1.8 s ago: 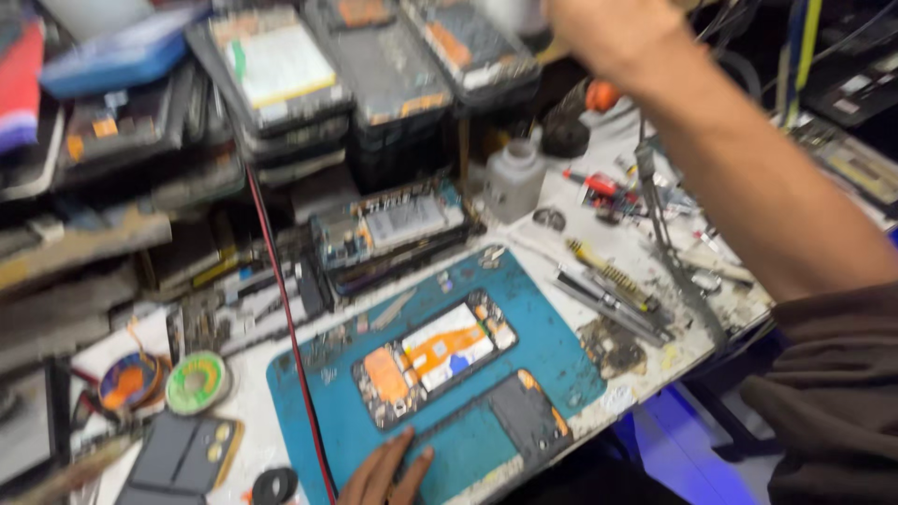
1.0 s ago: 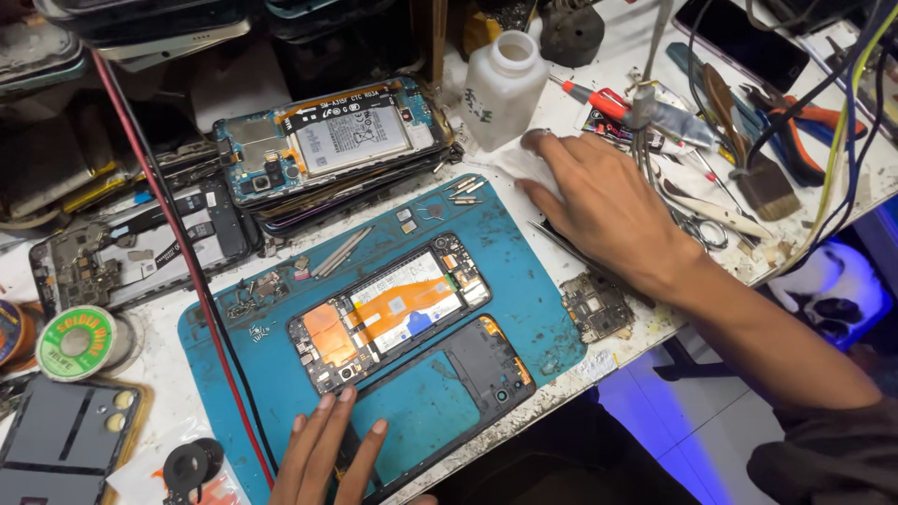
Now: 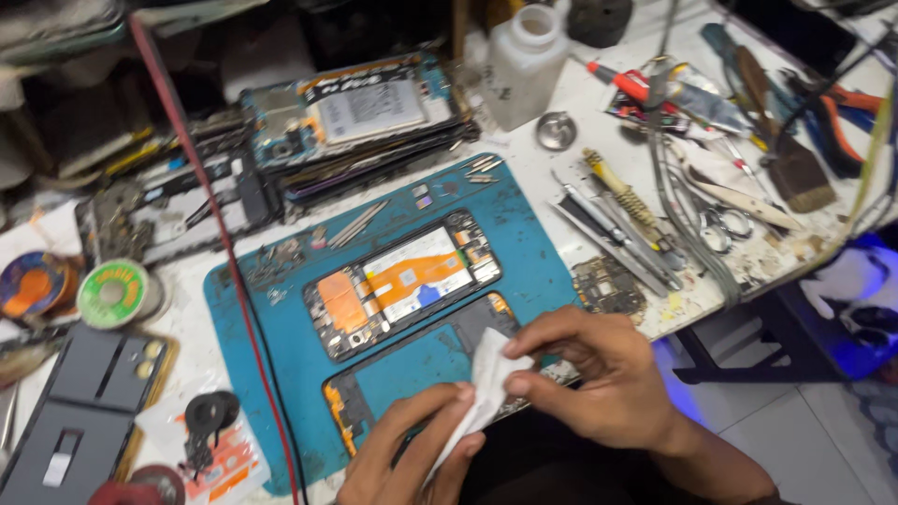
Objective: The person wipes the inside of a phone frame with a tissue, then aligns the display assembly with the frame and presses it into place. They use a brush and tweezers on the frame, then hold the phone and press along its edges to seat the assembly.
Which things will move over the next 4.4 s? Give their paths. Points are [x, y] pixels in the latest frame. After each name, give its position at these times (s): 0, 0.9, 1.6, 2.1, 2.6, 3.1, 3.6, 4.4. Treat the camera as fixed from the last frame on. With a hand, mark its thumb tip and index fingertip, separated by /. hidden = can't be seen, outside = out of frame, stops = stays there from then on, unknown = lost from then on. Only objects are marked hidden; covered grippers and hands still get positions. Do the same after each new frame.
black phone frame: [418, 376] [418, 376] [418, 376] [418, 376] [419, 359] [421, 360] [429, 361] [425, 370]
white tissue: [484, 386] [546, 480] [526, 495] [353, 461] [444, 433] [487, 419] [489, 430] [490, 437]
metal tweezers: [596, 241] [596, 241] [596, 241] [598, 237] [640, 243] [641, 299] [642, 362] [625, 379]
left hand: [480, 431]/[465, 395] [530, 482]/[513, 457] outside/[514, 453] [367, 441]/[373, 419] [431, 441]/[437, 403] [506, 423]/[510, 382] [512, 426]/[520, 390] [534, 439]/[533, 406]
right hand: [522, 384]/[519, 343] [581, 467]/[580, 439] [570, 499]/[564, 461] [615, 236]/[612, 213] [614, 200]/[624, 185] [701, 314]/[699, 302] [593, 383]/[596, 360] [574, 404]/[577, 372]

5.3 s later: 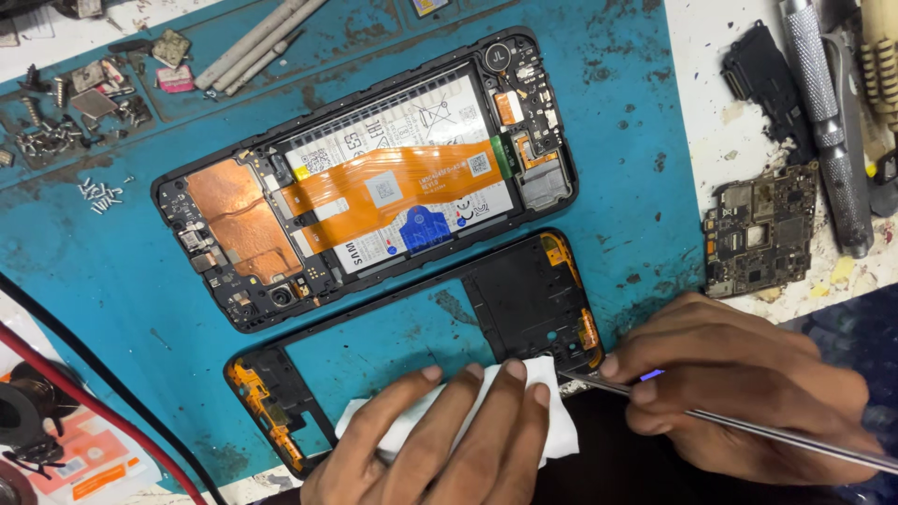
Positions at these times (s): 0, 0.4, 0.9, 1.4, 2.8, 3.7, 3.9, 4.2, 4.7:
white tissue: [463, 414] [465, 409] [467, 408] [468, 412] [470, 408] [472, 412] [474, 421] [502, 399] [502, 399]
metal tweezers: [730, 421] [720, 422] [719, 420] [715, 427] [718, 421] [723, 416] [745, 391] [754, 395] [754, 405]
left hand: [515, 411]/[535, 396] [528, 412]/[540, 388] [526, 413]/[539, 395] [536, 417]/[545, 403] [538, 417]/[550, 395] [539, 418]/[547, 397] [561, 411]/[567, 392] [561, 408]/[570, 381] [562, 417]/[568, 385]
right hand: [628, 414]/[647, 377] [594, 410]/[614, 369] [601, 405]/[617, 362] [602, 403]/[620, 367] [596, 399]/[620, 362] [600, 392]/[631, 360] [662, 368]/[685, 343] [642, 368]/[668, 347] [624, 367]/[655, 346]

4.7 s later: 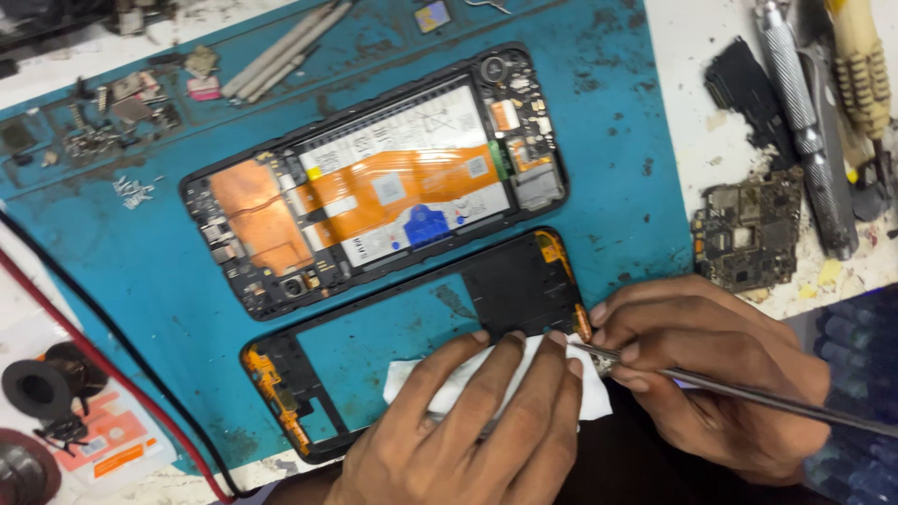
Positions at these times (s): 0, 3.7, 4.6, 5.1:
black phone frame: [418, 344] [465, 427] [516, 472] [534, 490]
white tissue: [498, 383] outside stops
metal tweezers: [737, 391] [893, 14] stops
white toothbrush with dark red bristles: hidden hidden [641, 371] [620, 363]
left hand: [556, 404]/[562, 373] [263, 393]/[416, 217] [432, 394]/[569, 294] [458, 435]/[579, 318]
right hand: [617, 359]/[645, 337] [831, 203]/[885, 156] [717, 393]/[688, 344] [703, 379]/[689, 339]

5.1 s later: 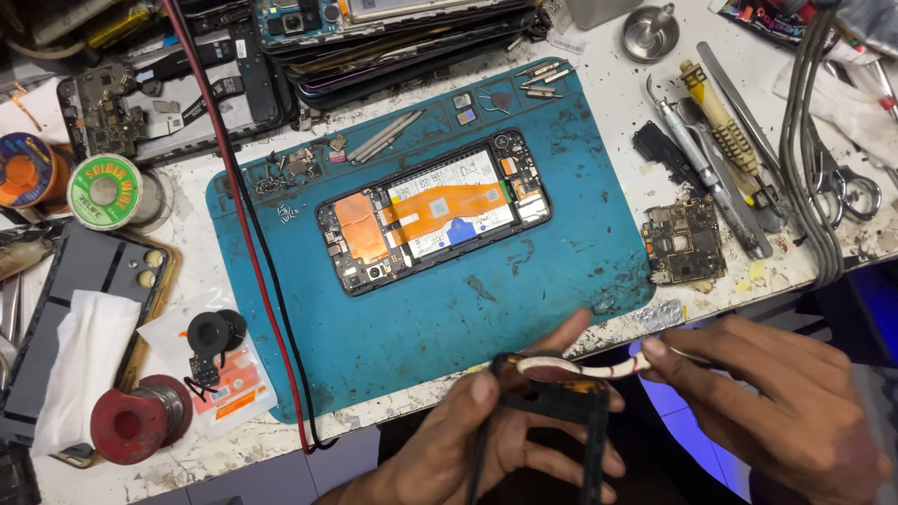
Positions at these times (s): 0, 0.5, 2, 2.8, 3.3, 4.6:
black phone frame: [540, 442] [517, 440] [503, 432] [447, 387] [364, 361] [393, 441]
white toothbrush with dark red bristles: [617, 369] [632, 368] [635, 366] [639, 419] [652, 401] [542, 451]
left hand: [478, 372]/[574, 321] [449, 374]/[548, 309] [448, 416]/[494, 290] [332, 342]/[421, 204] [176, 435]/[310, 183] outside/[230, 471]
right hand: [691, 383]/[665, 337] [672, 379]/[664, 342] [686, 376]/[680, 348] [694, 424]/[670, 382] [674, 400]/[676, 367] [558, 444]/[560, 421]

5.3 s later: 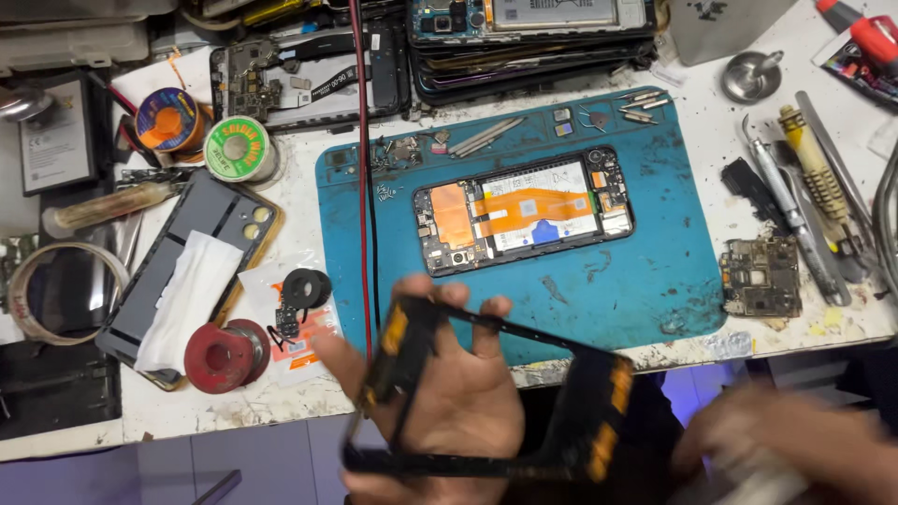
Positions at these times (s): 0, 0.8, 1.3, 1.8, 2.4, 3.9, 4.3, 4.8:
black phone frame: [488, 393] [496, 359] [690, 354] [870, 368] [856, 399] [556, 284] stops
phone display assembly with battery and orange cable: [523, 212] [523, 212] [523, 212] [523, 212] [533, 210] [548, 283] stops
white toothbrush with dark red bristles: [751, 463] [824, 330] [880, 228] [880, 228] [880, 228] hidden hidden hidden
left hand: [337, 444]/[373, 306] [340, 330]/[432, 204] [535, 431]/[459, 296] [523, 325]/[478, 198] [528, 266]/[531, 131] [495, 396]/[429, 249] [493, 379]/[442, 248] [486, 360]/[444, 246]
right hand: [726, 384]/[715, 363] [813, 310]/[767, 296] [742, 328]/[714, 259] outside outside [660, 350]/[606, 232] [654, 349]/[598, 236] [660, 359]/[605, 246]

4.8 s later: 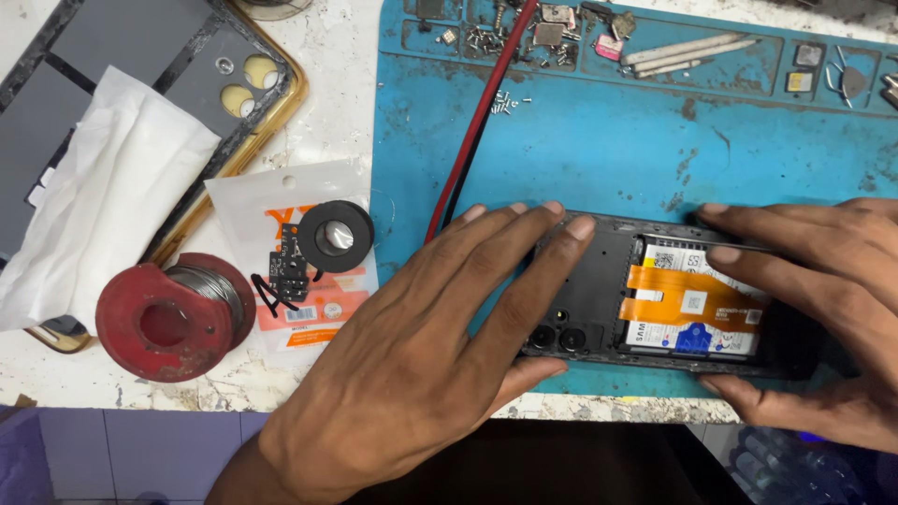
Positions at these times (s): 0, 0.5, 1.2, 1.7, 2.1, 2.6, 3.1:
black phone frame: [671, 296] [668, 303] [649, 302] [673, 298] [650, 297] [650, 298] [621, 298]
phone display assembly with battery and orange cable: [681, 297] [681, 297] [681, 297] [681, 297] [681, 297] [681, 297] [654, 305]
left hand: [562, 377]/[579, 224] [555, 383]/[574, 233] [529, 384]/[537, 227] [527, 377]/[544, 235] [529, 378]/[550, 238] [528, 372]/[567, 241] [487, 370]/[516, 223]
right hand: [716, 385]/[727, 253] [726, 406]/[744, 250] [742, 413]/[800, 265] [761, 398]/[842, 257] [740, 388]/[803, 257] [740, 397]/[802, 250] [726, 395]/[779, 247]

